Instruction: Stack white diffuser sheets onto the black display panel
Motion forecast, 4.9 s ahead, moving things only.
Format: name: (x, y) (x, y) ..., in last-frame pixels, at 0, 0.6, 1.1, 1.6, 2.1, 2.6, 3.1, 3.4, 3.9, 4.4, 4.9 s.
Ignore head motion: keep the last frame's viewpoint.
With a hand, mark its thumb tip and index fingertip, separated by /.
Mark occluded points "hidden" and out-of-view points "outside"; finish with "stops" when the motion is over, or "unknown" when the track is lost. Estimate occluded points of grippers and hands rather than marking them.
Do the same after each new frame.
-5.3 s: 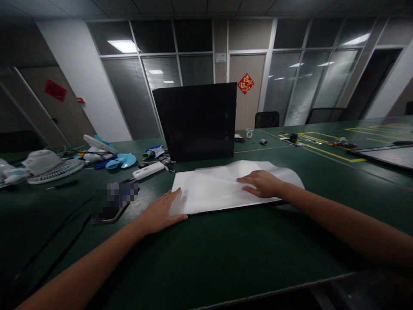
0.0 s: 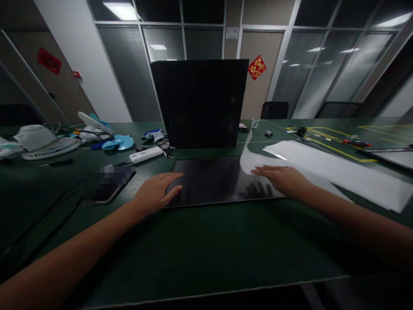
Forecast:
white diffuser sheet: (284, 174) (230, 181) (228, 181) (228, 181) (228, 181) hidden hidden hidden hidden hidden hidden
white diffuser sheet: (332, 170) (332, 170) (335, 168) (328, 168) (248, 176) (230, 179) (226, 179) (225, 179) (225, 179) (225, 179) hidden
white diffuser sheet: hidden hidden hidden hidden (337, 171) (337, 171) (337, 171) (337, 171) (331, 169) (307, 165) (234, 178)
right hand: (269, 178)/(253, 171) (269, 168)/(263, 155) (302, 165)/(306, 166) (296, 156)/(291, 146) (252, 194)/(239, 189) (255, 180)/(250, 172) (266, 171)/(267, 165) (285, 163)/(289, 154) (299, 169)/(305, 167) (288, 163)/(283, 155) (251, 197)/(236, 188)

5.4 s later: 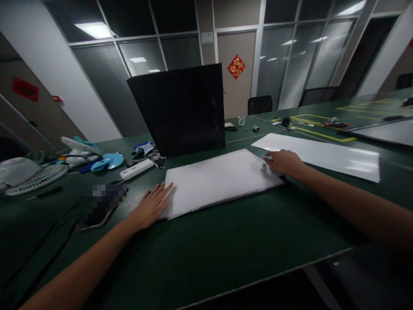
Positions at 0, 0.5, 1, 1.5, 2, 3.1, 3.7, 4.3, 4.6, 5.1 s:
black display panel: (218, 182) (218, 182) (218, 182) (218, 182) (218, 182) hidden (223, 180) (224, 179) (228, 180) (263, 184)
glossy white sheet: (316, 153) (316, 153) (316, 155) (239, 151) (224, 170) (221, 181) (218, 178) (226, 175) (232, 174) (266, 176)
left hand: (169, 198)/(171, 185) (170, 198)/(170, 185) (173, 198)/(169, 185) (173, 199)/(171, 186) (173, 198)/(170, 185) (169, 200)/(170, 185) (172, 200)/(170, 185) (179, 214)/(180, 188) (182, 213)/(189, 204) (200, 199)/(206, 196)
right hand: (263, 160)/(265, 156) (283, 152)/(288, 145) (286, 153)/(294, 153) (266, 154)/(263, 146) (246, 173)/(240, 167) (256, 161)/(258, 157) (272, 148)/(265, 145) (266, 159)/(259, 148) (271, 160)/(259, 152) unknown

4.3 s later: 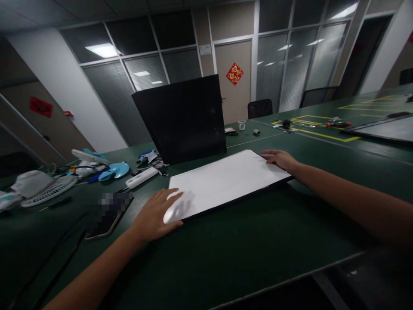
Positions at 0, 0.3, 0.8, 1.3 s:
black display panel: (226, 184) (230, 185) (264, 187) (292, 181)
glossy white sheet: (226, 181) (231, 180) (264, 181) (290, 175)
left hand: (182, 221)/(183, 195) (185, 220)/(192, 210) (202, 205)/(208, 202) (232, 186)/(241, 182)

